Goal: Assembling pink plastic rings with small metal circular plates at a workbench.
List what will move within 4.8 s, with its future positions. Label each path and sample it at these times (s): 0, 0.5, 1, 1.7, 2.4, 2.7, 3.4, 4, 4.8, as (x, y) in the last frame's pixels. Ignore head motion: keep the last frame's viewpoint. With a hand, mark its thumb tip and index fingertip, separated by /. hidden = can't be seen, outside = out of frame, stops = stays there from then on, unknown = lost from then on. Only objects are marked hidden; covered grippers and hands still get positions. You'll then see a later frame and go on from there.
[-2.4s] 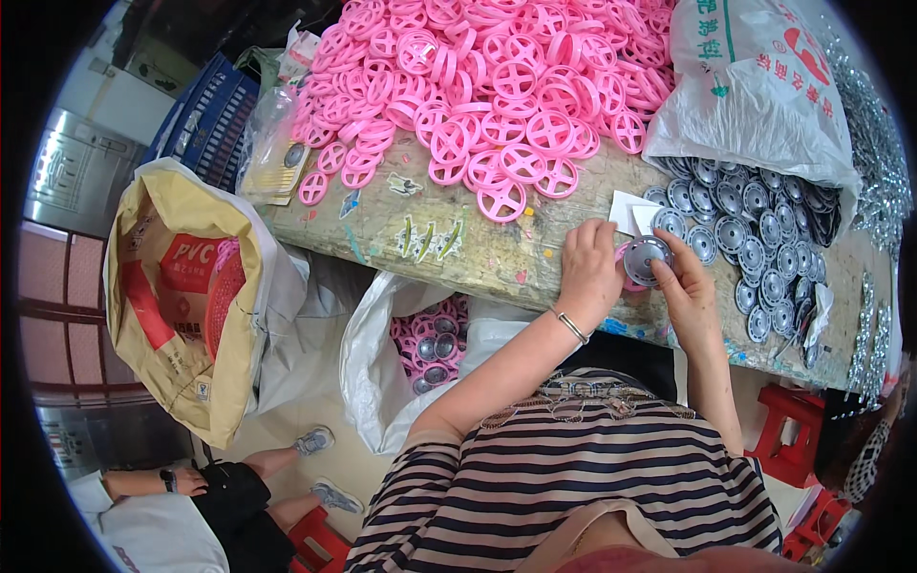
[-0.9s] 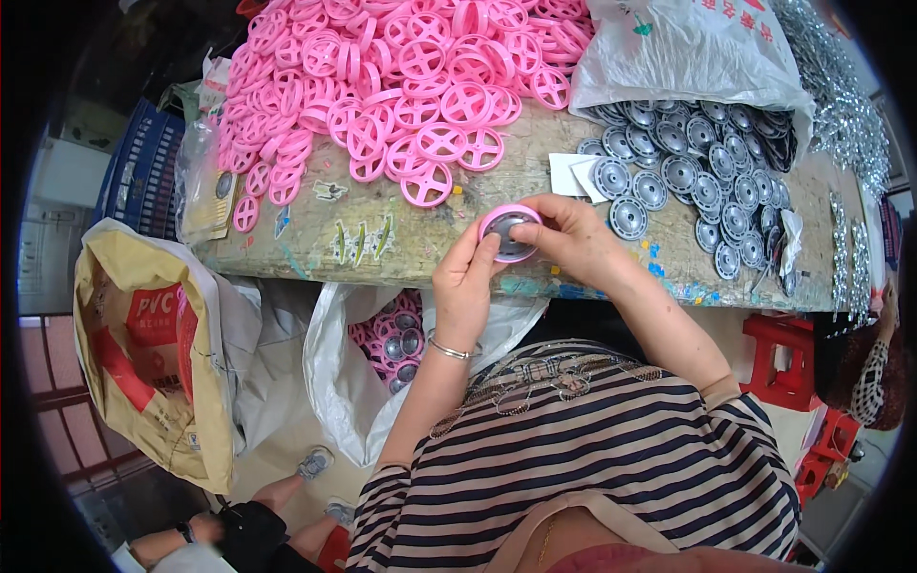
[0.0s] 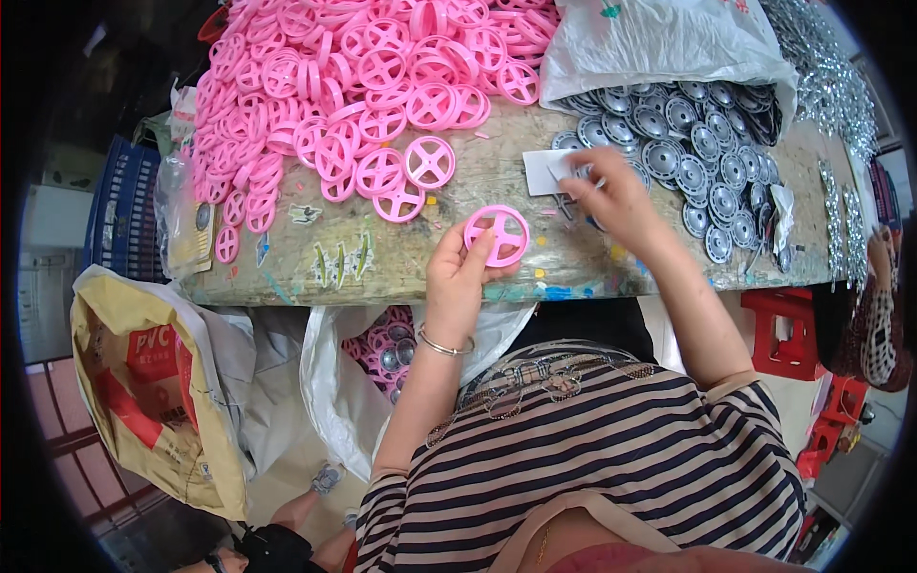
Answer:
pink spoked ring: (496, 236) (495, 226) (495, 226) (496, 226) (491, 221) (503, 229) (383, 348) hidden hidden
round silver plate: (599, 170) (588, 160) (575, 148) (547, 137) (512, 195) (502, 231) (383, 347) hidden hidden
pink spoked ring: (519, 82) (519, 82) (519, 82) (519, 82) (519, 82) (519, 82) (517, 80) (508, 224) (502, 220)
round silver plate: (598, 142) (598, 142) (598, 142) (598, 142) (598, 142) (598, 142) (598, 142) (598, 142) (515, 216)
white paper slip with writing: (563, 166) (563, 166) (563, 166) (552, 155) (543, 159) stops
plain white paper slip: (539, 172) (539, 172) (539, 172) (522, 136) stops
left hand: (486, 234)/(491, 221) (482, 230)/(492, 214) (483, 233)/(491, 213) (483, 231)/(491, 213) (483, 233)/(485, 210) (492, 239)/(491, 207) (357, 339)/(358, 328) (495, 226)/(497, 210) (504, 236)/(478, 193)
right hand: (566, 188)/(569, 164) (587, 182)/(582, 143) (595, 167)/(595, 137) (568, 154)/(571, 135) (522, 193)/(512, 171) (505, 234)/(500, 214) (509, 94)/(517, 63) (523, 219)/(510, 209) (524, 218)/(512, 183)

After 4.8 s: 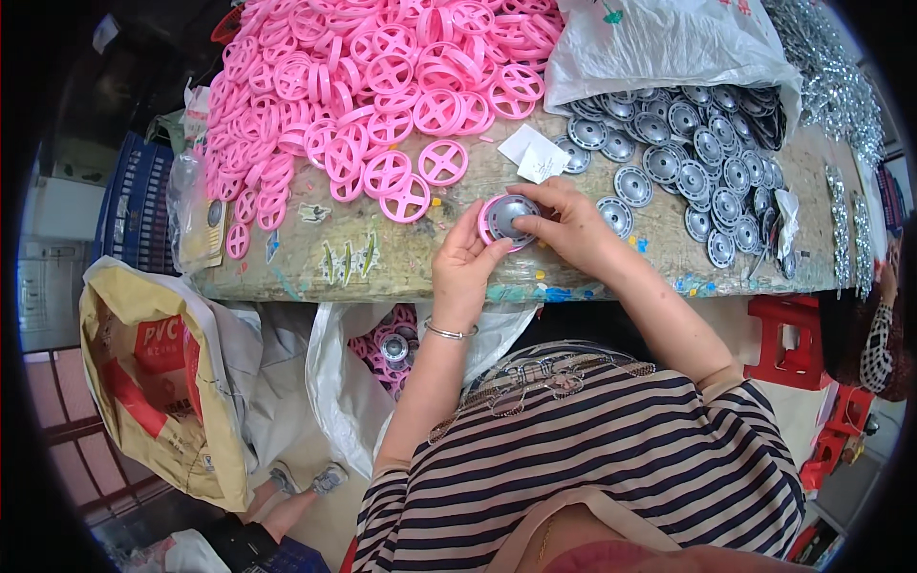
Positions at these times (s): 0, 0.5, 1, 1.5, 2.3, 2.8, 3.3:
pink spoked ring: (502, 223) (481, 227) (495, 230) (496, 237) (495, 239) (408, 283) hidden
round silver plate: (512, 219) (509, 221) (498, 229) (496, 240) (495, 243) (412, 285) hidden
left hand: (503, 239)/(479, 197) (482, 232)/(469, 200) (489, 236)/(492, 209) (482, 238)/(488, 211) (481, 233)/(491, 212) (396, 281)/(395, 259) (385, 311)/(385, 298)
right hand: (523, 222)/(511, 188) (515, 224)/(506, 190) (515, 227)/(502, 191) (499, 235)/(502, 223) (492, 235)/(488, 226) (500, 175)/(496, 153) (535, 72)/(541, 72)

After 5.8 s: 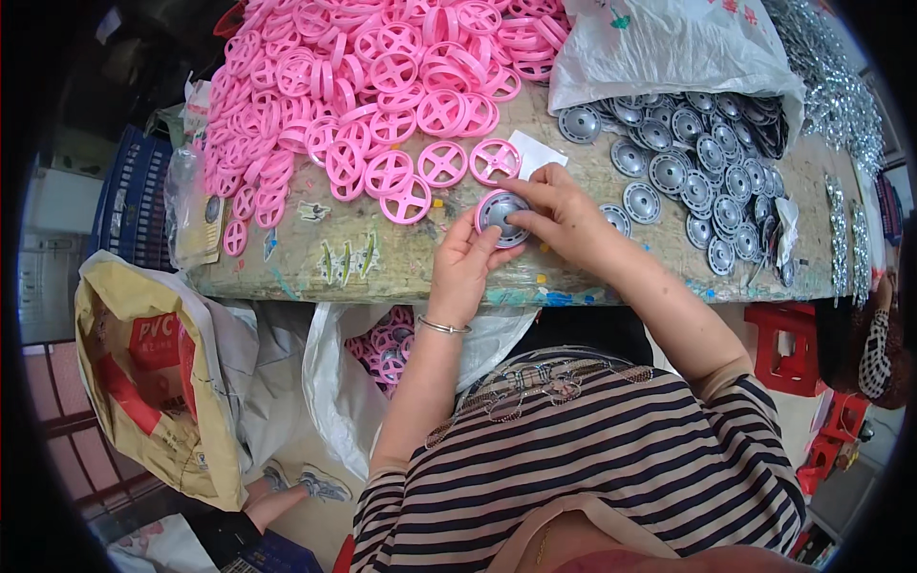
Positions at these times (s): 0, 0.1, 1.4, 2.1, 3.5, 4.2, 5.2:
pink spoked ring: (494, 162) (494, 162) (500, 220) (503, 218) hidden hidden hidden
round silver plate: (579, 125) (579, 125) (583, 119) (503, 218) hidden hidden hidden
pink spoked ring: (443, 163) (443, 163) (443, 163) (443, 163) (498, 224) (493, 222) (396, 357)
round silver plate: (629, 156) (629, 156) (629, 156) (629, 156) (623, 154) (553, 186) (395, 357)
left hand: (492, 228)/(496, 202) (493, 229)/(498, 203) (486, 224)/(493, 210) (496, 233)/(493, 200) (474, 220)/(491, 207) (478, 227)/(486, 204) (373, 341)/(375, 336)
right hand: (520, 215)/(507, 182) (517, 218)/(507, 189) (570, 126)/(588, 104) (512, 216)/(508, 187) (620, 161)/(627, 140) (564, 192)/(563, 163) (433, 129)/(439, 91)

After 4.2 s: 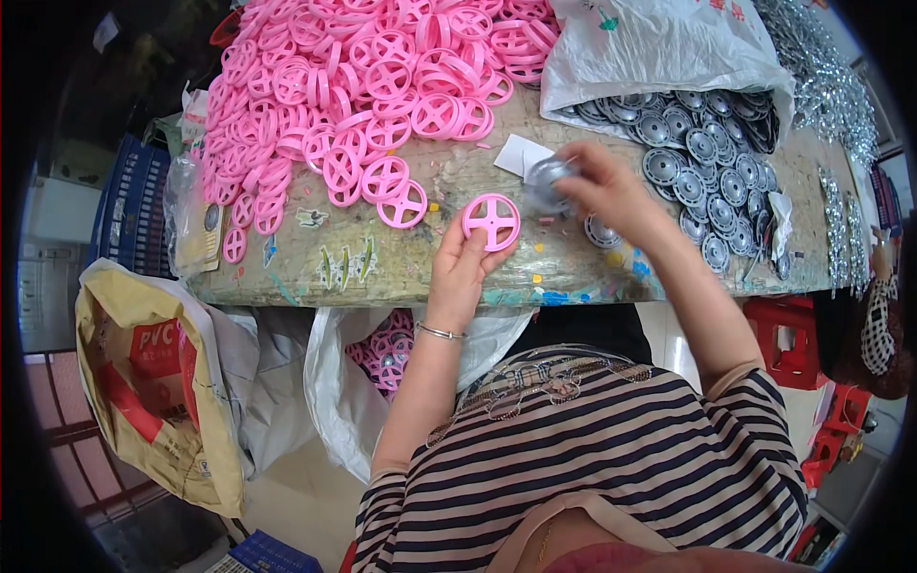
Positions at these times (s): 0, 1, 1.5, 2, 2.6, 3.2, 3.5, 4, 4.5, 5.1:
pink spoked ring: (491, 222) (397, 357) hidden hidden hidden hidden hidden hidden hidden hidden
round silver plate: (550, 185) (396, 356) hidden hidden hidden hidden hidden hidden hidden hidden
pink spoked ring: hidden hidden (473, 127) (491, 234) (485, 239) (483, 235) stops
round silver plate: (603, 229) (603, 229) (603, 229) (603, 229) (603, 229) (603, 229) (603, 229) (603, 229) (603, 229) (569, 215)
left hand: (477, 227)/(484, 204) (375, 342)/(377, 337) (437, 290)/(440, 276) (479, 230)/(484, 210) (473, 234)/(479, 216) stops
right hand: (561, 191)/(559, 163) (432, 132)/(437, 94) (470, 136)/(467, 111) (624, 151)/(636, 115) (738, 111)/(765, 108) (683, 110)/(702, 100) (660, 106)/(670, 92) (662, 243)/(689, 196) (599, 242)/(601, 192) (571, 231)/(555, 194)

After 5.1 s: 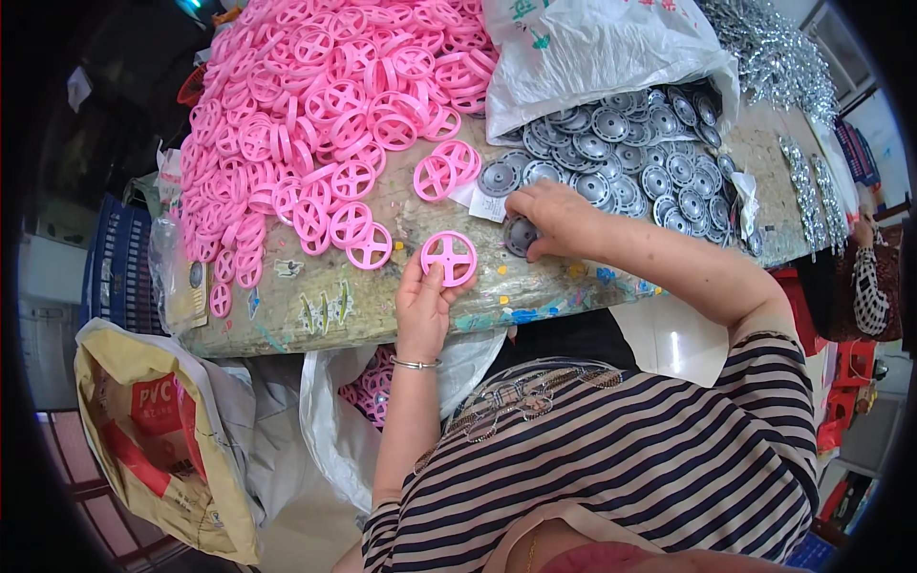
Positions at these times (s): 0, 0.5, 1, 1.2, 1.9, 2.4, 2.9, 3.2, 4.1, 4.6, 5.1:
pink spoked ring: (449, 259) (448, 263) (454, 259) (458, 264) (453, 273) (377, 347) hidden hidden hidden hidden hidden
round silver plate: (521, 235) (462, 225) (444, 260) (447, 269) (445, 289) (377, 349) hidden hidden hidden hidden hidden
pink spoked ring: (434, 178) (434, 178) (434, 178) (434, 178) (434, 178) (434, 178) (437, 212) (449, 256) (449, 256) (381, 361) hidden
round silver plate: (497, 178) (497, 178) (497, 178) (497, 178) (497, 178) (496, 179) (494, 180) (494, 180) (449, 259) (381, 362) hidden
pink spoked ring: (451, 163) (451, 163) (451, 163) (451, 163) (451, 163) (442, 179) (431, 195) (436, 190) (436, 190) (437, 191) (426, 289)
left hand: (434, 265)/(439, 242) (441, 263)/(437, 242) (446, 266)/(447, 238) (447, 267)/(446, 238) (446, 266)/(448, 245) (371, 345)/(369, 329) (383, 315)/(366, 289) (432, 256)/(440, 243) (436, 264)/(439, 241) (356, 355)/(359, 342) (422, 284)/(395, 256)
right hand: (531, 250)/(511, 217) (483, 226)/(468, 194) (463, 258)/(451, 230) (464, 269)/(458, 251) (452, 272)/(448, 262) (443, 205)/(432, 166) (442, 203)/(438, 194) (490, 196)/(482, 171) (450, 251)/(448, 237) (439, 208)/(441, 168) (441, 254)/(439, 260)

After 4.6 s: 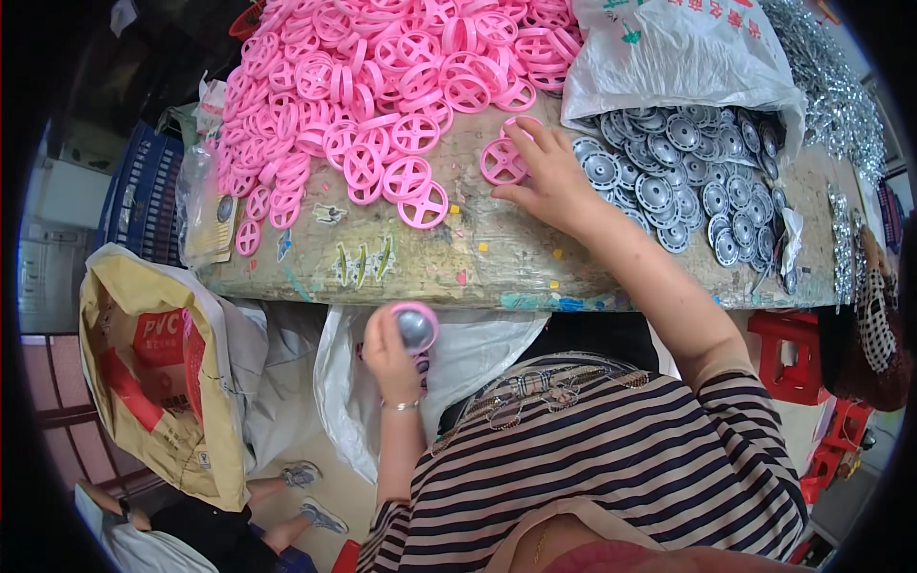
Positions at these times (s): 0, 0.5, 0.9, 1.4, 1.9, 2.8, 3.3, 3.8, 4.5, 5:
pink spoked ring: (504, 162) (480, 261) (501, 239) (506, 229) (499, 245) hidden hidden hidden hidden hidden
round silver plate: (586, 152) (586, 152) (587, 158) (507, 229) (499, 248) hidden hidden hidden hidden hidden
pink spoked ring: (520, 135) (520, 135) (520, 135) (520, 135) (520, 135) (490, 227) (501, 233) (504, 237) (489, 259) hidden
round silver plate: hidden hidden hidden (584, 153) (584, 153) (584, 153) (587, 151) (506, 235) (492, 260) hidden
left hand: (386, 316)/(391, 303) (474, 254)/(450, 221) (492, 231)/(502, 222) (503, 242)/(502, 213) (484, 248)/(490, 225) (480, 230)/(492, 215) (483, 233)/(499, 220) (481, 232)/(504, 220) (470, 263)/(474, 242) (331, 284)/(332, 272)
right hand: (502, 180)/(511, 139) (504, 227)/(496, 233) (592, 179)/(592, 153) (518, 221)/(519, 196) (507, 239)/(507, 229) (525, 248)/(512, 227) (595, 152)/(578, 125) (545, 254)/(509, 221) (515, 242)/(509, 223) (527, 48)/(534, 35)

